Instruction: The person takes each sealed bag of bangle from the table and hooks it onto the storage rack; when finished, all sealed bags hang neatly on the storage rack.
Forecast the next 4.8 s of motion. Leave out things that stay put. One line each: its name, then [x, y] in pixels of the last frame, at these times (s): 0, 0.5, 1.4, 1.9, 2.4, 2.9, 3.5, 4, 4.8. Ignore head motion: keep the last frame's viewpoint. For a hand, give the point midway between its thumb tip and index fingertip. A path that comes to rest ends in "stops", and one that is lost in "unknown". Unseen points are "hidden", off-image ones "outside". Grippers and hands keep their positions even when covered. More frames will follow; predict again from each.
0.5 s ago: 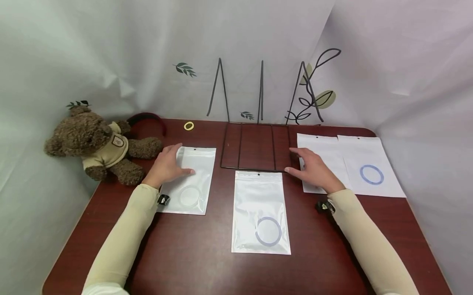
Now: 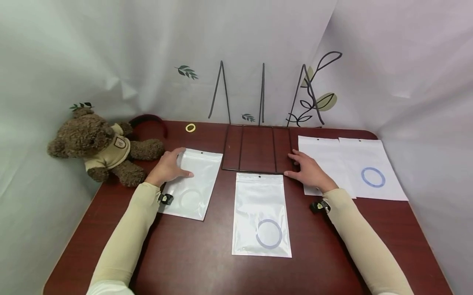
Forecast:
sealed bag with white bangle: [191, 184] [191, 183] [193, 174] [200, 162] [205, 153] [210, 144] [214, 139] [219, 123] [220, 100]
left hand: [183, 162] [182, 157] [174, 143] [174, 140] [177, 130] [180, 121] [187, 116] [191, 98] [197, 74]

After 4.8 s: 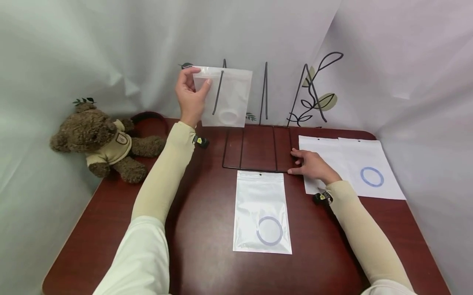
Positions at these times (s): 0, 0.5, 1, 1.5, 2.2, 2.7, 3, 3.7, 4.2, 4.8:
sealed bag with purple bangle: [262, 211] [262, 211] [262, 211] [262, 211] [262, 211] [262, 211] [262, 211] [260, 206] [255, 194] [253, 169]
left hand: [201, 71] [200, 70] [187, 86] [199, 123] [227, 161] [237, 178] [238, 183] [242, 175] [241, 161] [234, 139]

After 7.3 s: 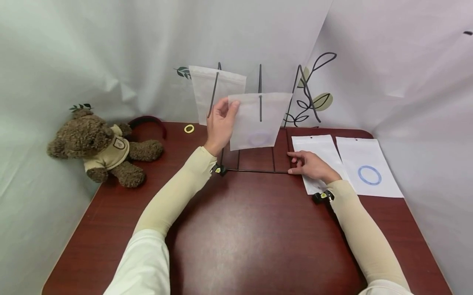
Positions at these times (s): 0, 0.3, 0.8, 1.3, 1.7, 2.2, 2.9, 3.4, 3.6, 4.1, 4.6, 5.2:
sealed bag with purple bangle: [258, 121] [259, 114] [257, 105] stops
left hand: [235, 98] [237, 93] [238, 86] [233, 89] [223, 110] [222, 140] [223, 158] stops
right hand: [286, 163] [286, 163] [286, 163] [286, 163] [286, 163] [286, 163] [286, 163] [293, 154] [302, 144] [316, 139] [320, 141] [324, 138]

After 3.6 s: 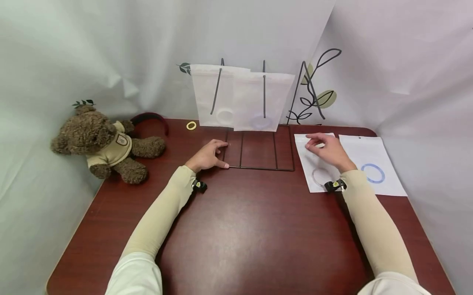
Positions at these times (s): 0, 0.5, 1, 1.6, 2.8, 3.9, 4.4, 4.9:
sealed bag with pinkish bangle: [322, 162] [323, 162] [322, 163] [322, 165] [319, 152] [307, 124] [305, 109] [300, 99]
right hand: [305, 141] [319, 137] [322, 139] [327, 136] [342, 128] [324, 96] [318, 78] [315, 68]

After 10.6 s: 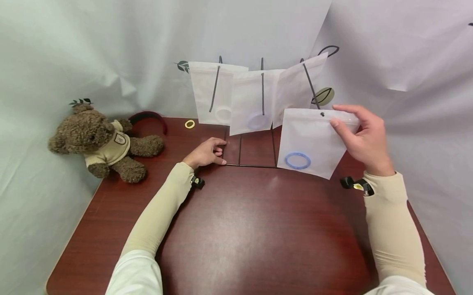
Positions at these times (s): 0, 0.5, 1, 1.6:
sealed bag with blue bangle: [314, 142] [306, 128] [303, 116] [300, 106]
right hand: [333, 113] [325, 100] [318, 84] [315, 74]

